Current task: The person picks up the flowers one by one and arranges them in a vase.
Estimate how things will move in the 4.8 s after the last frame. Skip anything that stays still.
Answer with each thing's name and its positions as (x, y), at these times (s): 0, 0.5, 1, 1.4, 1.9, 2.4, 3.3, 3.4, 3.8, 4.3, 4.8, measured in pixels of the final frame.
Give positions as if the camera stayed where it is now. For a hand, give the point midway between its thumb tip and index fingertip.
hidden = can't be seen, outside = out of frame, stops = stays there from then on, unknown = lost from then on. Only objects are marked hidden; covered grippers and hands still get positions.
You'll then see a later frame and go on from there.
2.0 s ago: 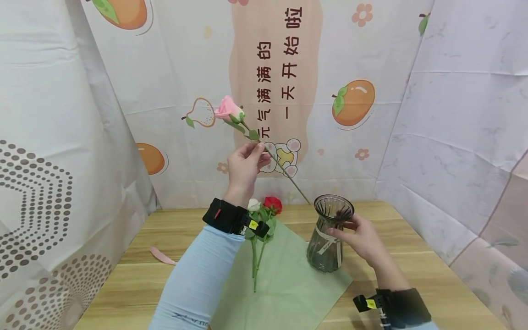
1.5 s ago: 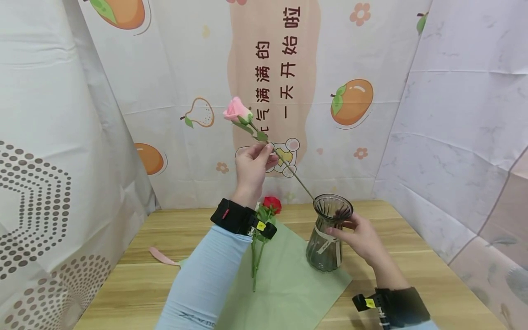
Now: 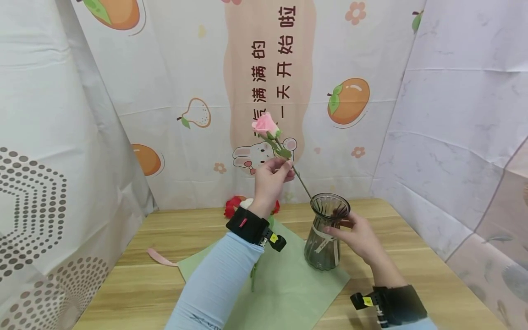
pink rose: (285, 154) (297, 165) (307, 175) (317, 186) (325, 195) (331, 200) (339, 201) stops
left hand: (297, 162) (307, 172) (316, 182) (324, 193) (330, 203) (332, 208) (323, 196) (319, 192) (304, 186) (289, 187) (278, 192)

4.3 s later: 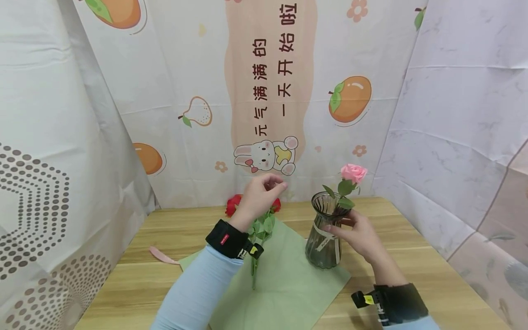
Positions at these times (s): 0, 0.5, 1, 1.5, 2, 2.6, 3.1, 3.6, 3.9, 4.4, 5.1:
red rose: (266, 230) (266, 230) (266, 230) (266, 230) (266, 230) (266, 230) (266, 230) (266, 230) (268, 228) (276, 225) (278, 218)
left hand: (290, 185) (279, 191) (273, 202) (271, 215) (269, 223) (264, 230) (264, 236) (267, 238) (268, 240) (275, 238) (277, 231)

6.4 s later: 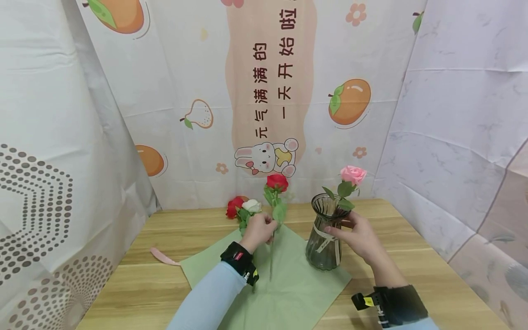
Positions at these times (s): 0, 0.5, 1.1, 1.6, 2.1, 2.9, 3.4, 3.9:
red rose: (274, 217) (270, 210) (268, 204) (265, 199) (256, 195) (246, 190) (245, 183) (251, 176)
left hand: (279, 227) (276, 220) (274, 213) (271, 209) (263, 202) (252, 195) (253, 189) (258, 183)

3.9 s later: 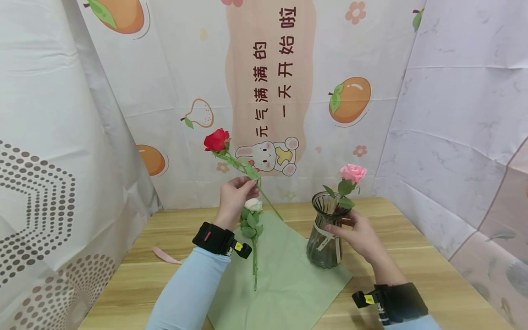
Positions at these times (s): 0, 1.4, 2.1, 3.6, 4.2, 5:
red rose: (252, 175) (265, 159) (278, 152) (305, 167) (315, 175) (321, 181)
left hand: (259, 181) (276, 165) (288, 159) (314, 177) (322, 185) (326, 192)

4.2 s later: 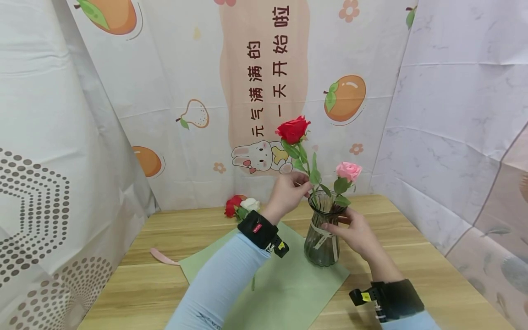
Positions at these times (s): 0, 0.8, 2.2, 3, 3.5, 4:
red rose: (310, 174) (317, 180) (308, 180) (319, 190) (322, 197) (323, 201)
left hand: (318, 184) (322, 191) (313, 182) (324, 196) (328, 202) (324, 202)

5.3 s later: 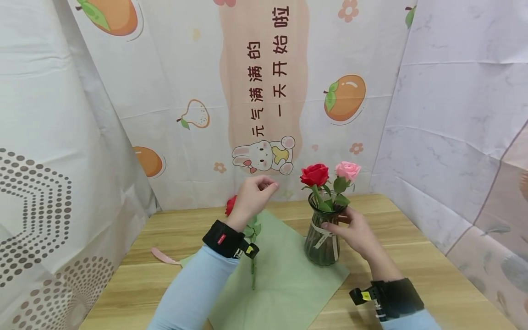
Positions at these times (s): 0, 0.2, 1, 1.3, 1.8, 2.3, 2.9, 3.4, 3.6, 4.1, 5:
left hand: (282, 186) (276, 189) (260, 204) (257, 210) (258, 220) (259, 231) (256, 239) (256, 242) (256, 242) (259, 244) (265, 243)

